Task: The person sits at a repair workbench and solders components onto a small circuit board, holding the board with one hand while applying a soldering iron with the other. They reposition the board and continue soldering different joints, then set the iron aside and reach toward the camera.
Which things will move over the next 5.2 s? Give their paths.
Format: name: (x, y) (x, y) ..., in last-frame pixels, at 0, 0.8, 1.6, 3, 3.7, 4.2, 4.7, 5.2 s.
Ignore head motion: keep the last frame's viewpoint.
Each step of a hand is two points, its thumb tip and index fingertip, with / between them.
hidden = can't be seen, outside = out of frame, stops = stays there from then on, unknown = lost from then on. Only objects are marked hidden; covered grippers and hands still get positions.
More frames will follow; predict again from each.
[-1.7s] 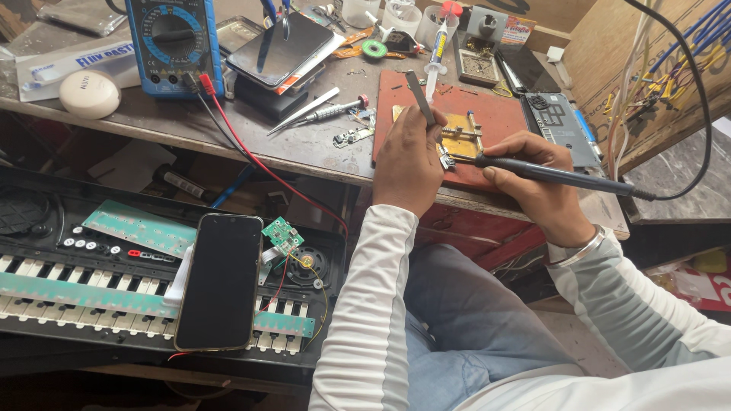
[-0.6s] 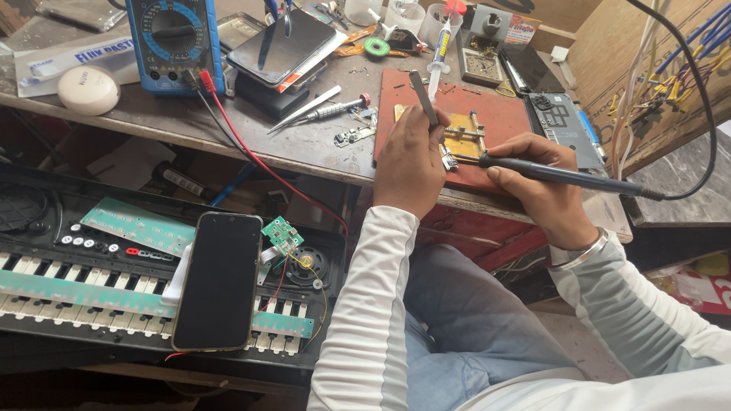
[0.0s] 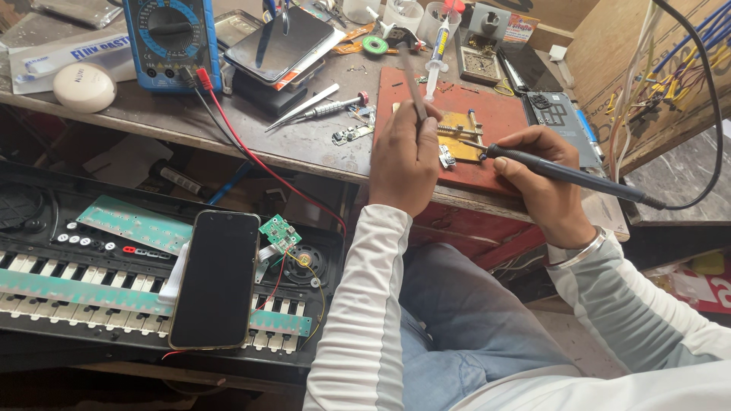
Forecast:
dark blue soldering iron: (559, 171) (565, 174) (562, 177) (562, 181) (566, 179) (557, 177) (547, 176) (541, 169)
flat dark metal tweezers: (418, 103) (456, 125) (448, 125) (451, 127) (457, 119) (451, 125) (445, 121) (437, 115)
left hand: (428, 119)/(432, 117) (452, 163)/(441, 144) (441, 166)/(433, 153) (445, 169)/(435, 155) (449, 166)/(439, 153) (443, 167)/(434, 154) (438, 163)/(428, 150) (428, 154)/(420, 142)

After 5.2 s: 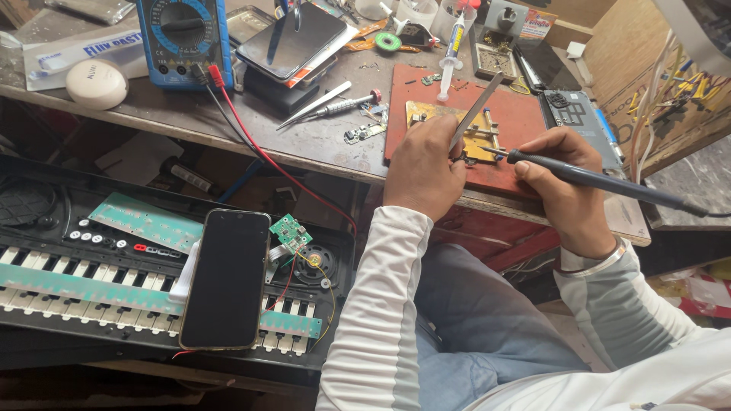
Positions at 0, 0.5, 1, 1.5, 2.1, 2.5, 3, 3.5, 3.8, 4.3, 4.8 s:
dark blue soldering iron: (583, 176) (578, 175) (571, 177) (587, 183) (596, 178) (596, 175) (602, 176) stops
flat dark metal tweezers: (469, 116) (463, 116) (461, 120) (475, 127) (487, 117) (487, 117) (492, 117) stops
left hand: (458, 158)/(451, 145) (451, 159)/(444, 146) (448, 162)/(442, 151) (464, 170)/(456, 158) (470, 165)/(465, 151) (469, 160)/(464, 149) (478, 155)/(471, 147) (483, 155)/(473, 149) stops
right hand: (521, 163)/(529, 152) (512, 162)/(521, 151) (510, 163)/(520, 152) (524, 166)/(533, 155) (531, 160)/(541, 148) (531, 158)/(540, 145) (534, 158)/(544, 146) stops

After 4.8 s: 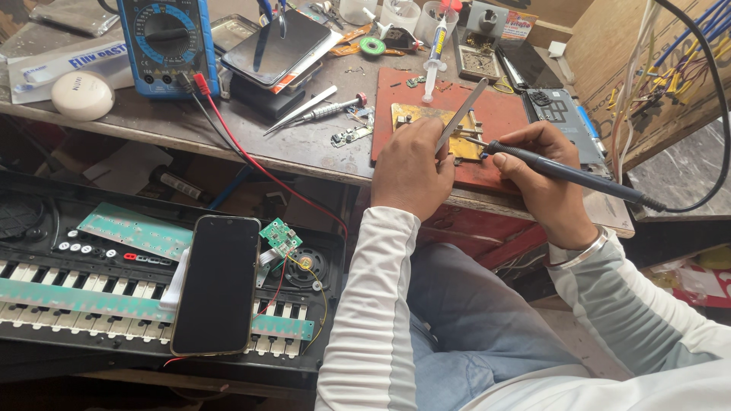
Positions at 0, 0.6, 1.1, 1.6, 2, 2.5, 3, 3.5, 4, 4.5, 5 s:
dark blue soldering iron: (560, 170) (561, 169) (558, 169) (569, 169) (579, 164) (576, 167) (575, 167) (571, 167) (567, 165) (562, 166) (556, 170)
flat dark metal tweezers: (456, 120) (458, 118) (456, 119) (457, 123) (457, 124) (456, 124) (457, 125) (453, 124) (452, 120) (450, 114) (439, 95)
left hand: (447, 156)/(438, 148) (447, 158)/(439, 149) (444, 155)/(438, 144) (444, 156)/(438, 149) (443, 149)/(438, 145) (464, 169)/(442, 133) (444, 153)/(438, 149) (438, 161)/(435, 149) (442, 163)/(436, 146) (445, 159)/(436, 138) (433, 118)/(441, 125)
right hand: (498, 156)/(508, 144) (500, 154)/(508, 142) (499, 155)/(507, 143) (504, 155)/(512, 149) (512, 150)/(518, 147) (509, 152)/(513, 146) (510, 153)/(514, 148) (507, 154)/(512, 147) (504, 154)/(507, 151) (491, 165)/(502, 155) (487, 168)/(496, 160)

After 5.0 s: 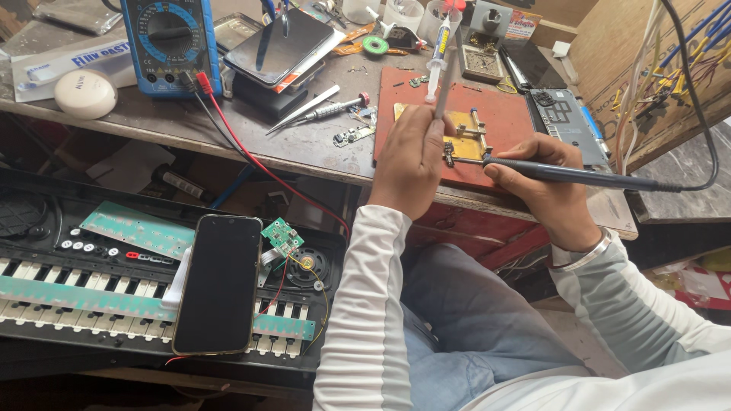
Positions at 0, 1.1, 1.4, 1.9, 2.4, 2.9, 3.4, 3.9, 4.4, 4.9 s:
flat dark metal tweezers: (443, 97) (434, 109) (434, 109) (437, 111) (437, 116) (439, 119) stops
left hand: (437, 120)/(445, 128) (442, 117)/(445, 115) (443, 118)/(446, 116) (445, 120)/(448, 118) (445, 123)/(448, 122) (446, 126)/(449, 125) stops

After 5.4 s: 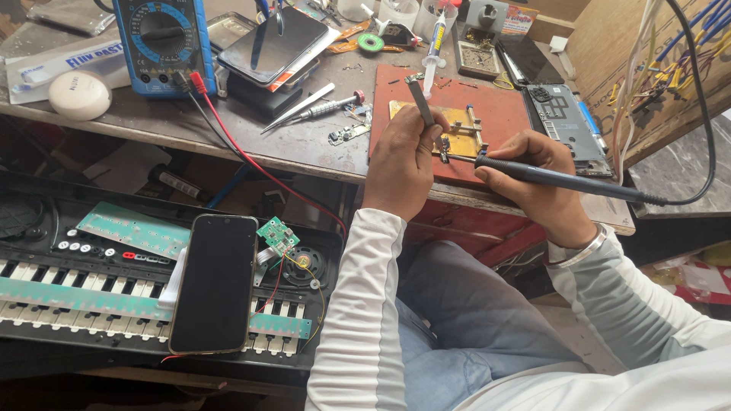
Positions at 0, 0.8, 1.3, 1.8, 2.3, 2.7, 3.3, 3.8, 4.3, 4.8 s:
dark blue soldering iron: (552, 177) (560, 165) (561, 163) (560, 172) (552, 164) (551, 166) (556, 168) (556, 163) (545, 165) (543, 161)
flat dark metal tweezers: (428, 119) (430, 98) (433, 98) (435, 109) (429, 101) (428, 104) (430, 104) (427, 99) (416, 99) (417, 97)
small dark circuit board: (444, 151) (445, 129) (449, 128) (449, 140) (445, 132) (443, 133) (444, 134) (441, 129) (430, 132) (430, 128)
left hand: (436, 128)/(440, 124) (439, 105)/(441, 104) (441, 106)/(444, 103) (442, 117)/(445, 114) (437, 109)/(442, 106) (435, 110)/(438, 108) (438, 110)/(441, 108) (434, 106)/(437, 103) (424, 108)/(427, 105) (424, 105)/(427, 103)
right hand: (481, 173)/(494, 164) (484, 163)/(498, 150) (486, 160)/(499, 150) (488, 164)/(501, 153) (482, 161)/(494, 151) (481, 162)/(493, 152) (483, 164)/(495, 154) (484, 160)/(496, 151) (474, 160)/(487, 150) (473, 157)/(485, 148)

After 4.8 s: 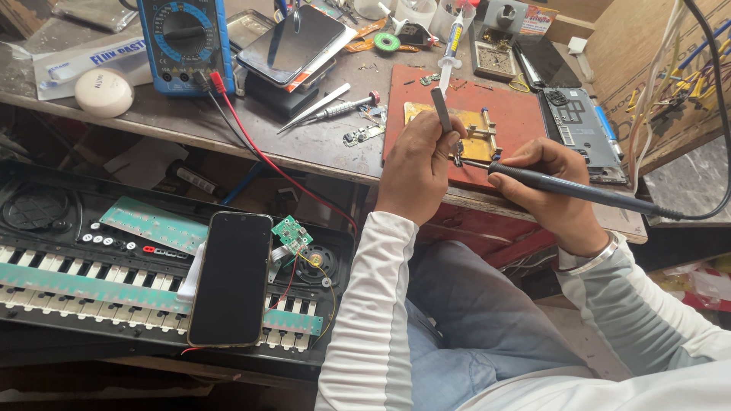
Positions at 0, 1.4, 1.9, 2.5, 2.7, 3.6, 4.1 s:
dark blue soldering iron: (565, 186) (570, 185) (559, 184) (554, 180) (561, 177) (594, 173) (590, 171)
flat dark metal tweezers: (447, 124) (450, 123) (441, 122) (438, 119) (443, 117) (476, 105) (471, 105)
small dark circuit board: (458, 154) (461, 152) (450, 151) (447, 147) (451, 145) (489, 134) (482, 133)
left hand: (453, 132)/(456, 130) (457, 131)/(460, 129) (448, 129)/(451, 127) (445, 127)/(448, 124) (449, 123)/(452, 121) (485, 114)/(487, 110) (480, 113)/(481, 110)
right hand: (496, 178)/(508, 170) (499, 178)/(512, 169) (492, 176)/(504, 167) (487, 172)/(499, 163) (492, 170)/(504, 161) (520, 167)/(534, 159) (516, 165)/(529, 156)

